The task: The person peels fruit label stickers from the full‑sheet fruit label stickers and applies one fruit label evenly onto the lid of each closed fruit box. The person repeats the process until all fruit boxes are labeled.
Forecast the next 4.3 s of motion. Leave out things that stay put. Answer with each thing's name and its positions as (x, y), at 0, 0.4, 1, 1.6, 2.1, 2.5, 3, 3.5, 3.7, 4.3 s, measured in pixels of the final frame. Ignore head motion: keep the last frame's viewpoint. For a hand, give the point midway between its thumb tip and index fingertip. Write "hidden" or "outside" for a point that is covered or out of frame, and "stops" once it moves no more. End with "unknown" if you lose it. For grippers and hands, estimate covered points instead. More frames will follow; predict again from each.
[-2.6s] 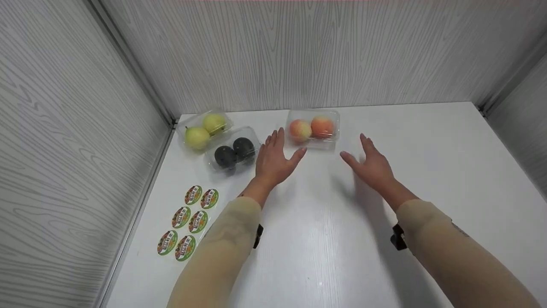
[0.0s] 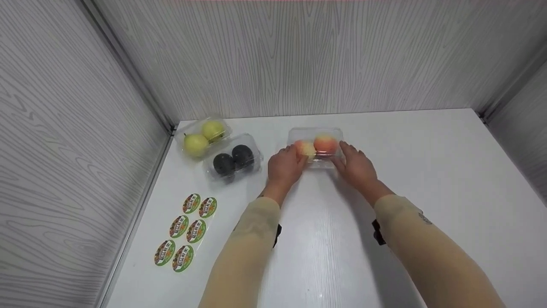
clear plastic box of two peaches: (315, 147) (317, 151) (318, 157) (321, 163) (323, 170) (324, 173) stops
left hand: (296, 150) (298, 155) (300, 162) (303, 168) (305, 174) (306, 179) (306, 181) (307, 182) (306, 181) (265, 164)
right hand: (333, 146) (335, 151) (338, 156) (341, 164) (344, 171) (346, 176) (346, 178) (347, 179) (347, 178) (335, 173)

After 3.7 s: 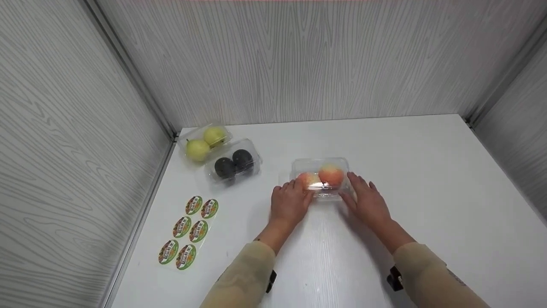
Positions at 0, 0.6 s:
left hand: (303, 182) (264, 166)
right hand: (342, 179) (330, 174)

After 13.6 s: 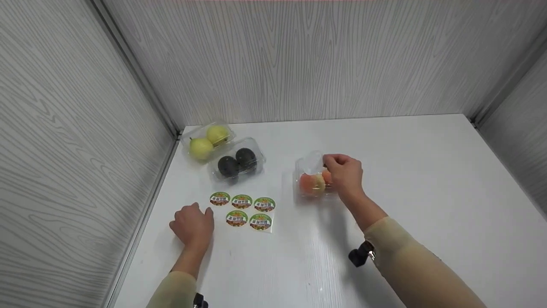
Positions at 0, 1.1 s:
left hand: (199, 203) (295, 164)

